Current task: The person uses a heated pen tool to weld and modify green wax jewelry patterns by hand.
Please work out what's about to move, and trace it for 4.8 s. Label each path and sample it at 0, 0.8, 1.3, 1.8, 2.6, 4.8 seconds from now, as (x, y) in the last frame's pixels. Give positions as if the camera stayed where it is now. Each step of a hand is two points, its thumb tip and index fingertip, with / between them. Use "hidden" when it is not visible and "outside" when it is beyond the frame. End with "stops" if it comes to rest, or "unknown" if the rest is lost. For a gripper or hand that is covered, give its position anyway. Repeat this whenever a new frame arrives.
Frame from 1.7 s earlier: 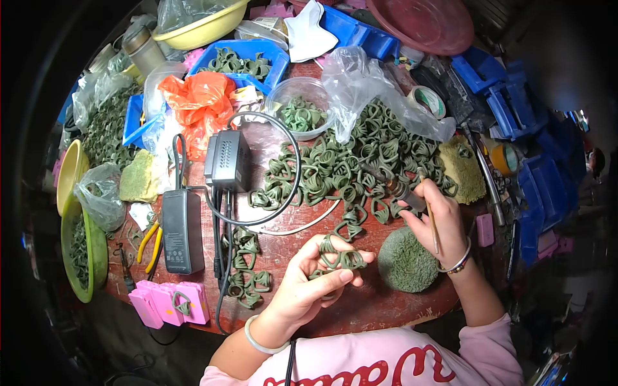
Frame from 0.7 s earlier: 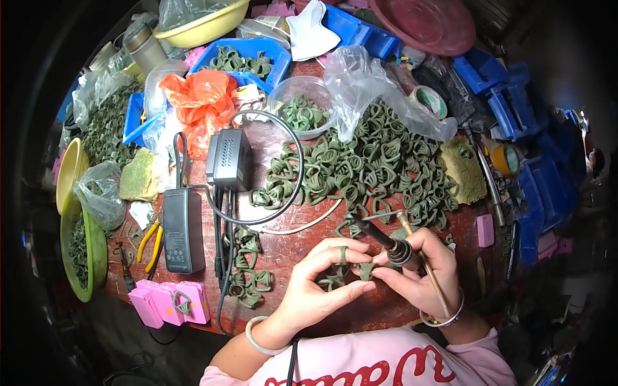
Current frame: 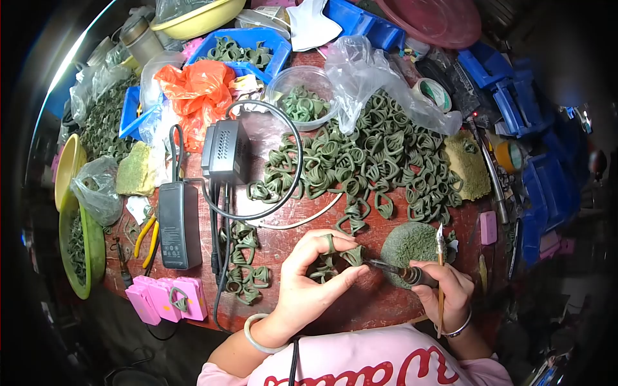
heated pen tool: (410, 275) (409, 275) (409, 274) (418, 274) (447, 256) (414, 281)
wooden-handled carving knife: (441, 280) (440, 280) (440, 280) (445, 277) (470, 277) (447, 287)
green wax ring: hidden hidden hidden (352, 255) (358, 259) (362, 264)
right hand: (410, 288)/(423, 266) (408, 287)/(423, 267) (408, 287)/(423, 267) (415, 286)/(429, 266) (449, 269)/(463, 263) (416, 293)/(432, 274)

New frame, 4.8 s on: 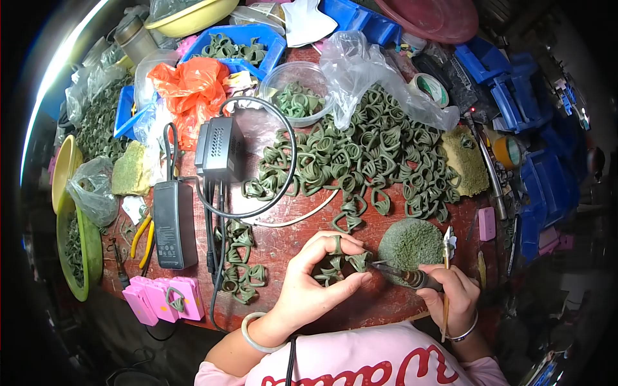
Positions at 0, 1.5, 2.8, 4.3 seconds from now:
heated pen tool: (412, 279) (417, 281) (452, 256) (420, 278)
wooden-handled carving knife: (446, 285) (467, 294) (481, 282) (456, 285)
left hand: (365, 278)/(357, 253) (357, 269)/(344, 249) (363, 276)/(354, 253) (362, 279)/(355, 256)
right hand: (414, 291)/(430, 271) (426, 293)/(448, 274) (451, 271)/(465, 265) (422, 289)/(439, 277)

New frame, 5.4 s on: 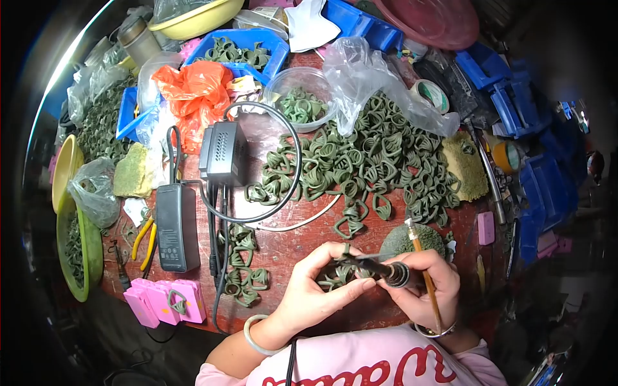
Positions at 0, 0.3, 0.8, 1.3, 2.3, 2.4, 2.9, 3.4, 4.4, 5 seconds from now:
heated pen tool: (394, 274) (392, 267) (403, 240) (407, 236) (388, 259) (392, 256) (393, 269) (401, 273) (409, 277) (411, 277)
wooden-handled carving knife: (426, 276) (424, 272) (434, 268) (435, 272) (424, 272) (426, 272) (426, 276) (432, 278) (441, 283) (441, 283)
bunch of green wax rings: (335, 274) (339, 276) (344, 280) (343, 277) (336, 276) (335, 278) (336, 276) (328, 272) (323, 270) (323, 270)
green wax ring: (365, 271) (369, 270) (380, 271) (380, 270) (377, 275) (376, 270) (368, 273) (360, 269) (353, 259) (354, 258)
left hand: (370, 285)/(360, 261) (370, 287)/(364, 263) (373, 290)/(368, 264) (373, 289)/(366, 266) (366, 283)/(364, 272) (366, 283)/(365, 271) (372, 293)/(365, 266) (364, 285)/(360, 260) (357, 274)/(350, 251) (358, 274)/(349, 251)
right hand: (381, 279)/(399, 267) (382, 278)/(396, 265) (390, 265)/(401, 252) (395, 262)/(400, 250) (388, 276)/(395, 259) (387, 280)/(395, 260) (379, 282)/(396, 265) (386, 284)/(405, 267) (406, 289)/(420, 269) (407, 290)/(420, 269)

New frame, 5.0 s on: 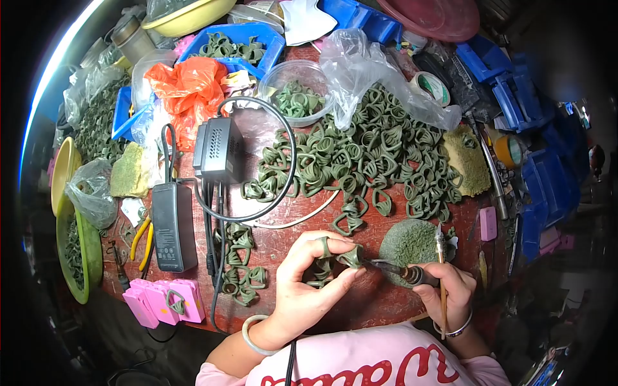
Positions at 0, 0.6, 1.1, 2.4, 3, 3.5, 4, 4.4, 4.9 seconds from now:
heated pen tool: (412, 275) (420, 266) (425, 260) (427, 254) (428, 256) (426, 258) (421, 260) (422, 259) (419, 268)
bunch of green wax rings: (321, 269) (322, 268) (325, 267) (62, 266) hidden hidden hidden hidden hidden
green wax ring: (352, 257) (352, 258) (355, 256) hidden hidden hidden (323, 275) (353, 258) (353, 250)
left hand: (357, 273)/(348, 250) (360, 275)/(350, 250) (360, 272)/(351, 248) (61, 252)/(57, 258) (64, 263)/(69, 262) (186, 286)/(186, 273) (322, 287)/(316, 278) (351, 269)/(351, 264) (353, 270)/(351, 256)
right hand: (408, 289)/(422, 267) (415, 280)/(430, 268) (419, 272)/(429, 266) (433, 265)/(426, 268) (431, 264)/(426, 267) (424, 268)/(425, 265) (417, 274)/(429, 264) (416, 274)/(427, 265) (415, 281)/(429, 267)

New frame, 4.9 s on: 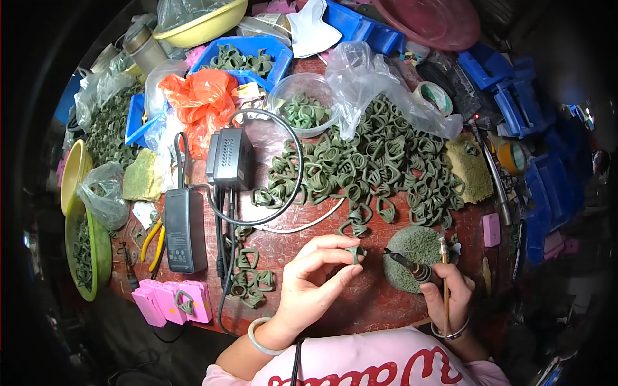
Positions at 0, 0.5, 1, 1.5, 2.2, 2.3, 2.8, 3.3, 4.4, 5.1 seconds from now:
heated pen tool: (420, 272) (417, 274) (410, 275) (409, 275) (411, 276) (406, 277) (404, 278) (404, 278) hidden hidden
left hand: (357, 273)/(354, 260) (352, 278)/(341, 240) (350, 278)/(340, 239) (349, 278)/(339, 239) (348, 276)/(338, 237) (349, 277)/(340, 238) (349, 277)/(339, 239) (348, 276)/(339, 238) (339, 269)/(331, 240) unknown
right hand: (417, 284)/(430, 272) (414, 285)/(429, 270) (408, 288)/(425, 271) (408, 287)/(424, 272) (409, 288)/(424, 272) (407, 288)/(422, 272) (404, 288)/(420, 272) (403, 291)/(420, 272) (420, 268)/(423, 261) unknown

